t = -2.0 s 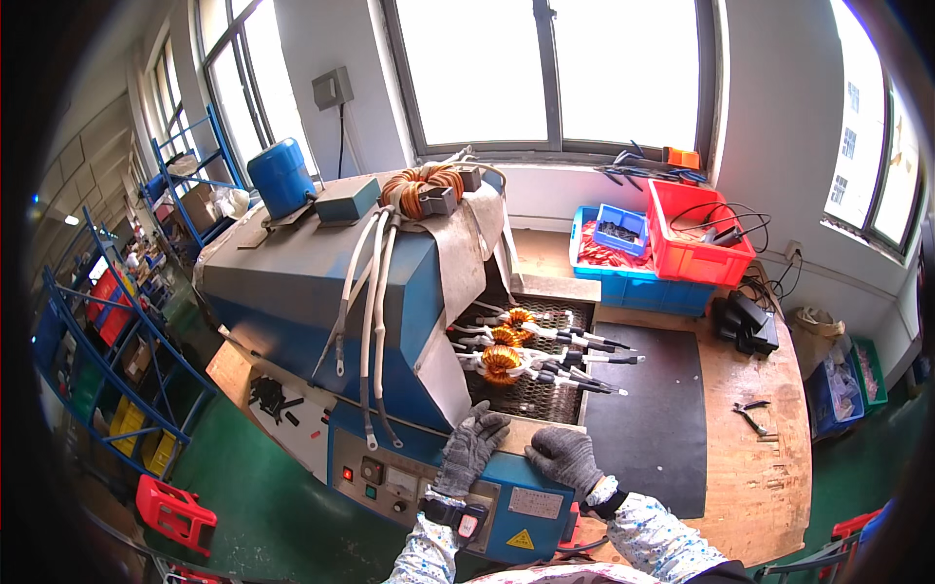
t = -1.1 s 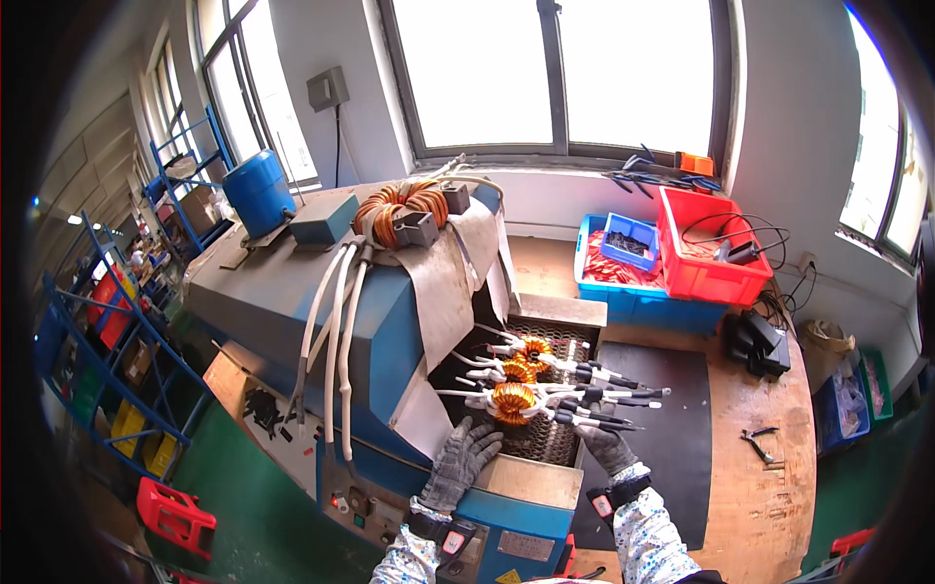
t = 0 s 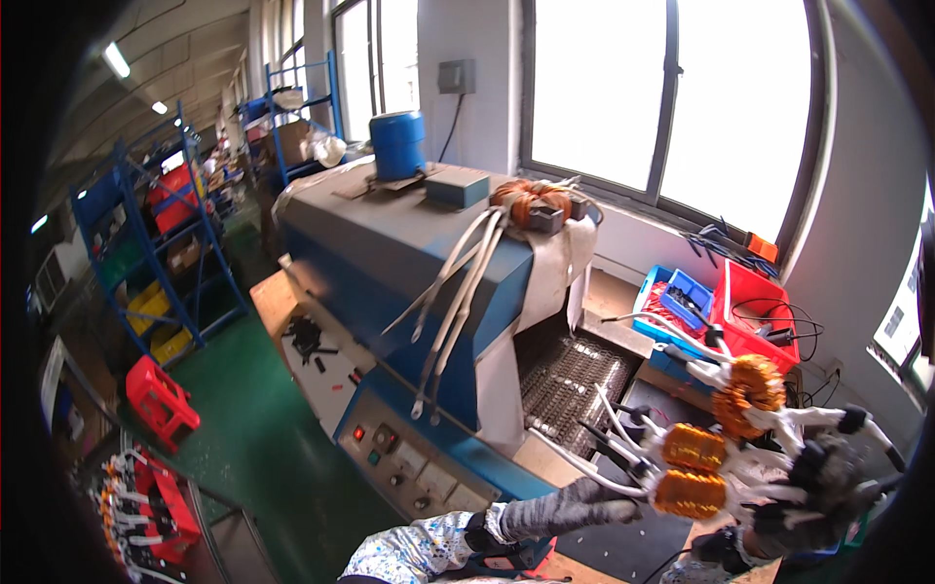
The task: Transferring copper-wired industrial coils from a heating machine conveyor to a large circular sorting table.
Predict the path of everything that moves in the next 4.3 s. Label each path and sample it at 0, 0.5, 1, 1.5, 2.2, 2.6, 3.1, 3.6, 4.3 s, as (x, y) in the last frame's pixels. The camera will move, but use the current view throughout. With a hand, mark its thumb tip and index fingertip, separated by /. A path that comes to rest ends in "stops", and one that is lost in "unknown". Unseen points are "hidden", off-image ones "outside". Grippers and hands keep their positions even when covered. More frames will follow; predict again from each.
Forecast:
three-coil copper assembly with white leads: (709, 441) outside hidden hidden hidden hidden hidden hidden hidden
left hand: (622, 513)/(646, 493) outside unknown
right hand: (800, 455)/(794, 426) (627, 485)/(585, 479) unknown

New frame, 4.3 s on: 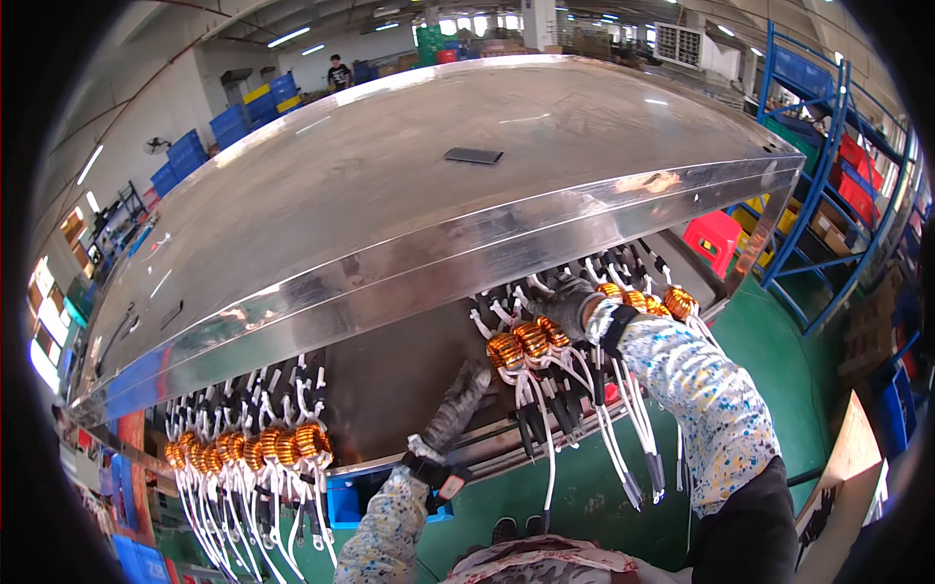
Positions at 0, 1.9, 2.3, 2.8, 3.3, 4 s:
three-coil copper assembly with white leads: (527, 342) (613, 509) (757, 533) (839, 454) (878, 445) hidden
left hand: (489, 381)/(484, 362) (592, 523)/(586, 462) (734, 540)/(756, 485) (834, 451)/(842, 426) (879, 440)/(887, 423) unknown
right hand: (566, 329)/(527, 296) (634, 485)/(640, 453) (780, 517)/(780, 504) (853, 457)/(859, 449) (880, 460)/(880, 460) unknown

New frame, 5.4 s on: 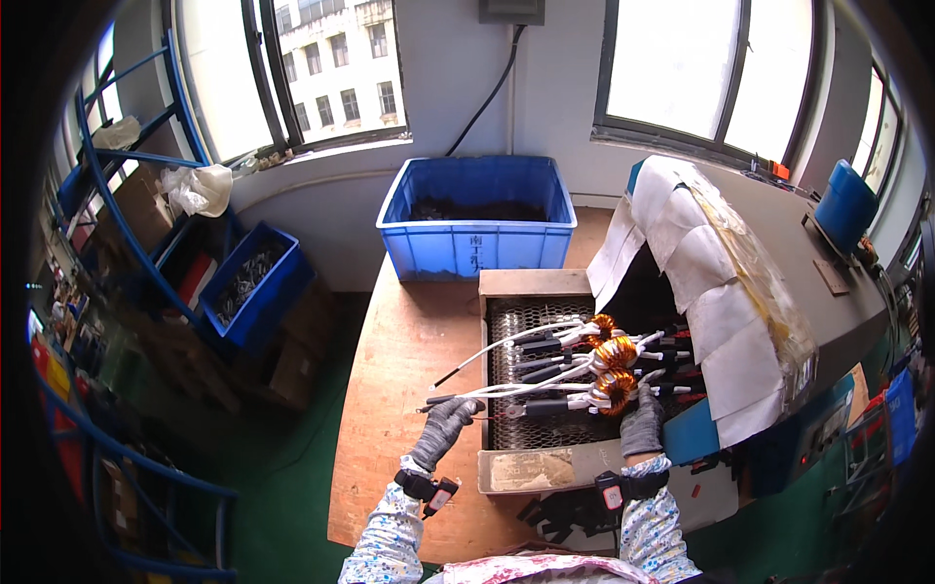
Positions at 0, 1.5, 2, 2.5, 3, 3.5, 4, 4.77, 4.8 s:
left hand: (472, 405)/(481, 404) (666, 555)/(659, 556) (788, 579)/(779, 582) unknown
right hand: (645, 384)/(640, 383) (716, 554)/(718, 542) unknown

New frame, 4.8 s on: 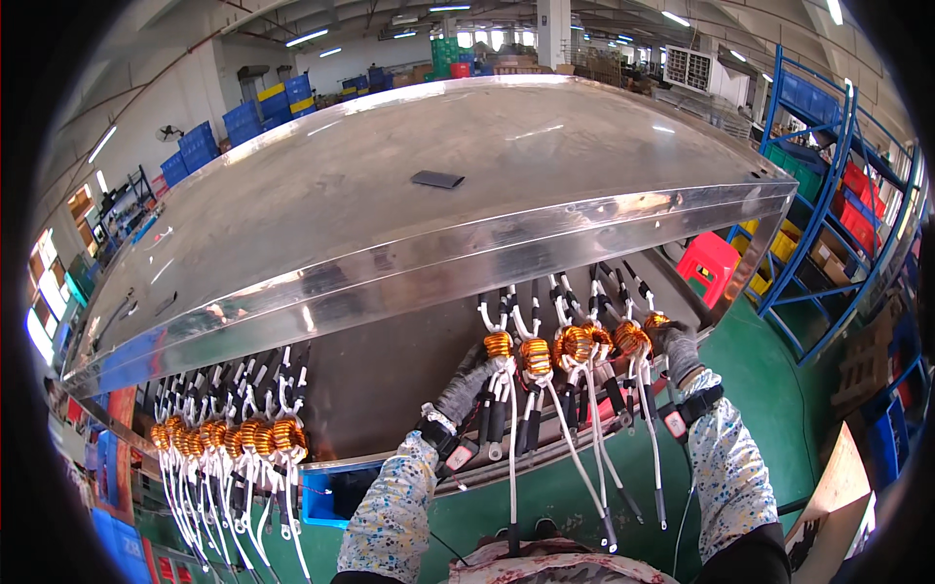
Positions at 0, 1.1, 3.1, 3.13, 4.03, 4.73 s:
three-coil copper assembly with white leads: (535, 352) (497, 370) (843, 457) (843, 458) hidden hidden
left hand: (501, 361)/(500, 341) (475, 380)/(471, 356) (839, 452)/(854, 425) (842, 450)/(856, 426) unknown
right hand: (651, 328)/(656, 323) (526, 324)/(546, 328) (858, 466)/(858, 466) (856, 467)/(856, 467) unknown

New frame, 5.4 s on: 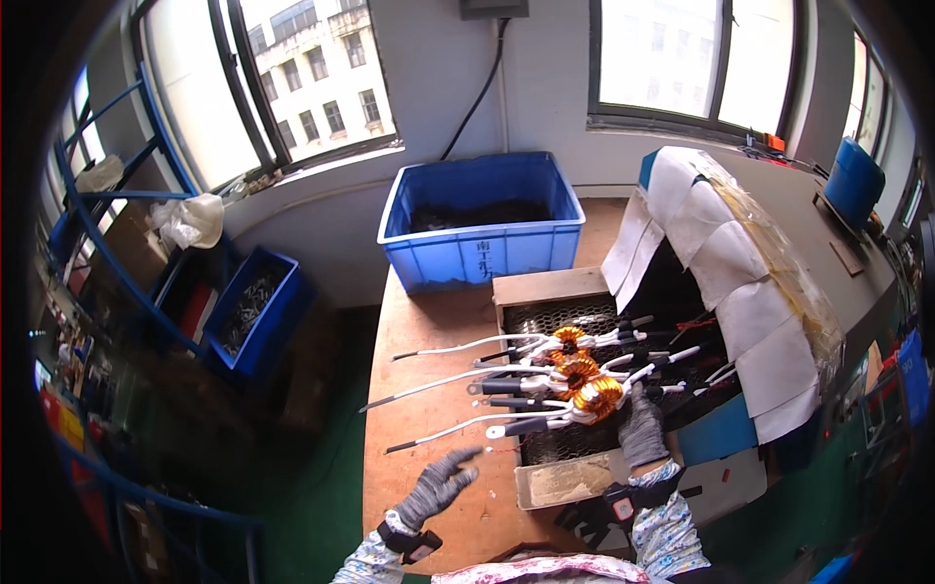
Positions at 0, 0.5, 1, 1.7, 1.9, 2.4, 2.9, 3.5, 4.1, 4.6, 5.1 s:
three-coil copper assembly with white leads: (580, 372) (676, 356) stops
three-coil copper assembly with white leads: hidden hidden hidden hidden hidden hidden hidden hidden hidden outside (374, 564)
left hand: (476, 473)/(477, 451) (499, 503)/(505, 505) (551, 561)/(553, 560) unknown
right hand: (631, 389)/(626, 387) (636, 441)/(646, 419) (592, 540)/(593, 525) unknown

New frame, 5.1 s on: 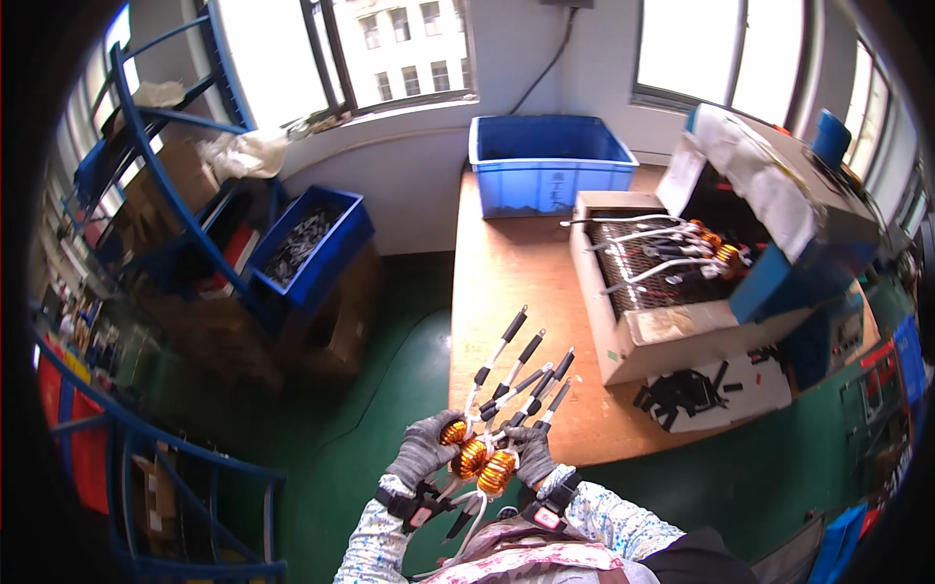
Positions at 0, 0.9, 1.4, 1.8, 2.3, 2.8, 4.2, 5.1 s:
three-coil copper assembly with white leads: (473, 456) (481, 433) (482, 439) (481, 436) (482, 439) (482, 435) (612, 263) (614, 269)
left hand: (461, 445)/(462, 415) (454, 429)/(458, 410) (458, 428)/(460, 411) (460, 426)/(462, 410) (459, 426)/(458, 410) (459, 427)/(461, 410) (601, 252)/(613, 243) (610, 258)/(622, 250)
right hand: (508, 429)/(505, 428) (518, 398)/(525, 411) (493, 368)/(496, 382) (508, 388)/(515, 398) (520, 424)/(510, 420) (506, 417)/(502, 421) (641, 272)/(631, 268) (652, 277)/(646, 275)

